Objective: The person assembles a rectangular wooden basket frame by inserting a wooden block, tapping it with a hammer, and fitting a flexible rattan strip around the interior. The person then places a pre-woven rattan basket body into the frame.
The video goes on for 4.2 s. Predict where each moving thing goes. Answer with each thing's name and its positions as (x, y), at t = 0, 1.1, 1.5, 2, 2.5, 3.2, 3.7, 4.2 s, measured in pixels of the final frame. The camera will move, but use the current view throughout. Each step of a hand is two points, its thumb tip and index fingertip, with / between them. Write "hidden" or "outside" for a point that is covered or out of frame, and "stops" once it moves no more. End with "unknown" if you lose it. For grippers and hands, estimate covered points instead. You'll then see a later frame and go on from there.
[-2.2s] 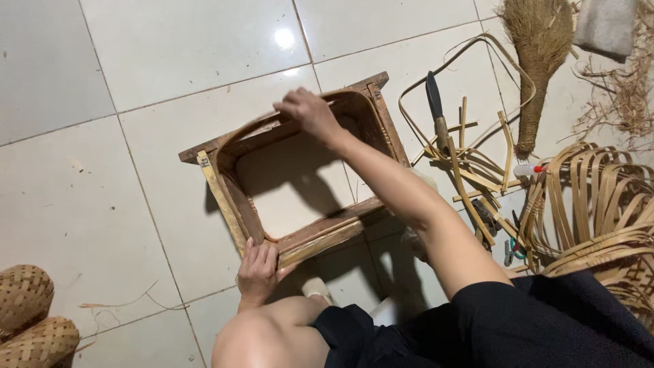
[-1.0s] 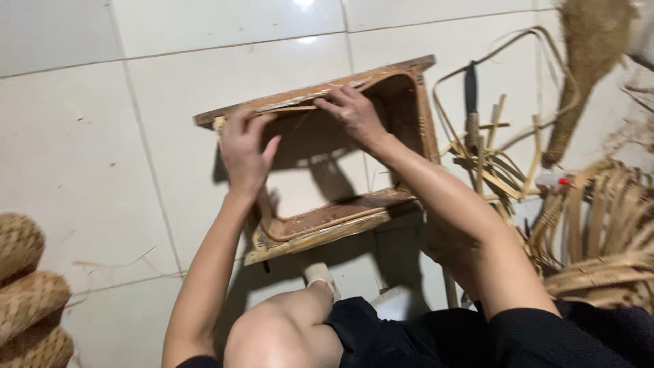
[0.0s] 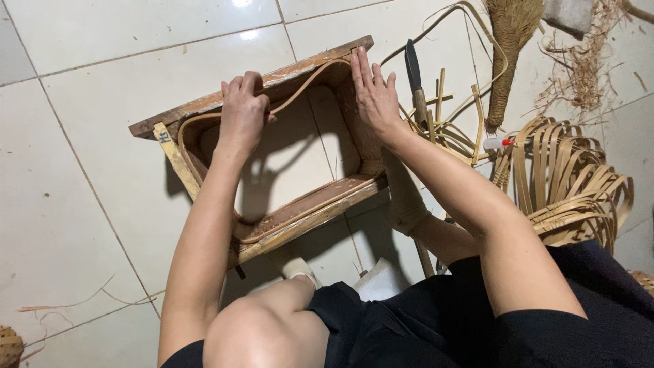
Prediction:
rectangular rattan strip hoop: (278, 151) (275, 145) (276, 142) (289, 143) (288, 148) (286, 143) (294, 143) (287, 136)
left hand: (273, 115)/(267, 111) (262, 92)/(267, 99) (269, 93)/(269, 96) (299, 96)/(265, 67) (298, 97)/(268, 79) (186, 127)/(171, 111) (185, 126)/(179, 114) (275, 163)/(270, 143)
right hand: (373, 89)/(357, 54) (391, 170)/(374, 162) (379, 155)/(396, 154) (309, 213)/(311, 207) (298, 209)/(302, 205) (268, 98)/(267, 89) (265, 100)/(268, 92) (299, 115)/(290, 93)

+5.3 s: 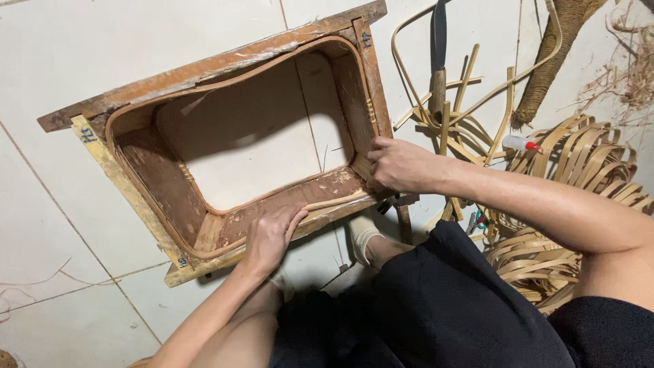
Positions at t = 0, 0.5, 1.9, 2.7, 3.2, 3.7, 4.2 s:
rectangular rattan strip hoop: (245, 145) (253, 145) (266, 155) (282, 145) stops
woven rattan basket body: hidden hidden hidden outside outside hidden (66, 186)
left hand: (306, 213)/(303, 205) (298, 237)/(298, 210) (311, 235)/(304, 209) outside outside unknown
right hand: (382, 180)/(389, 181) (366, 209)/(347, 188) (222, 85)/(200, 56) (340, 210)/(320, 179) (381, 180)/(373, 156) (366, 179)/(356, 160) (461, 153)/(473, 137)

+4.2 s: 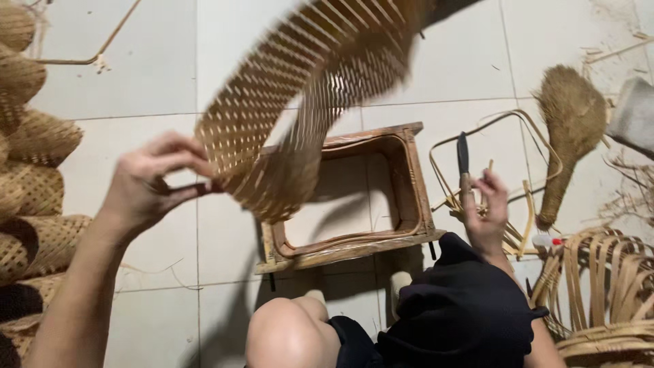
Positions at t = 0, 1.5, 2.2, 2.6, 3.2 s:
woven rattan basket body: (307, 102) (321, 185) (288, 176) (328, 180) (350, 179)
left hand: (211, 187)/(209, 177) (312, 156)/(305, 144) (146, 200)/(130, 174) (227, 196)/(218, 174) (289, 183)/(276, 170)
right hand: (467, 193)/(473, 180) (334, 154)/(335, 151) (316, 177)/(301, 178) (358, 178)/(343, 174) (367, 180)/(353, 178)

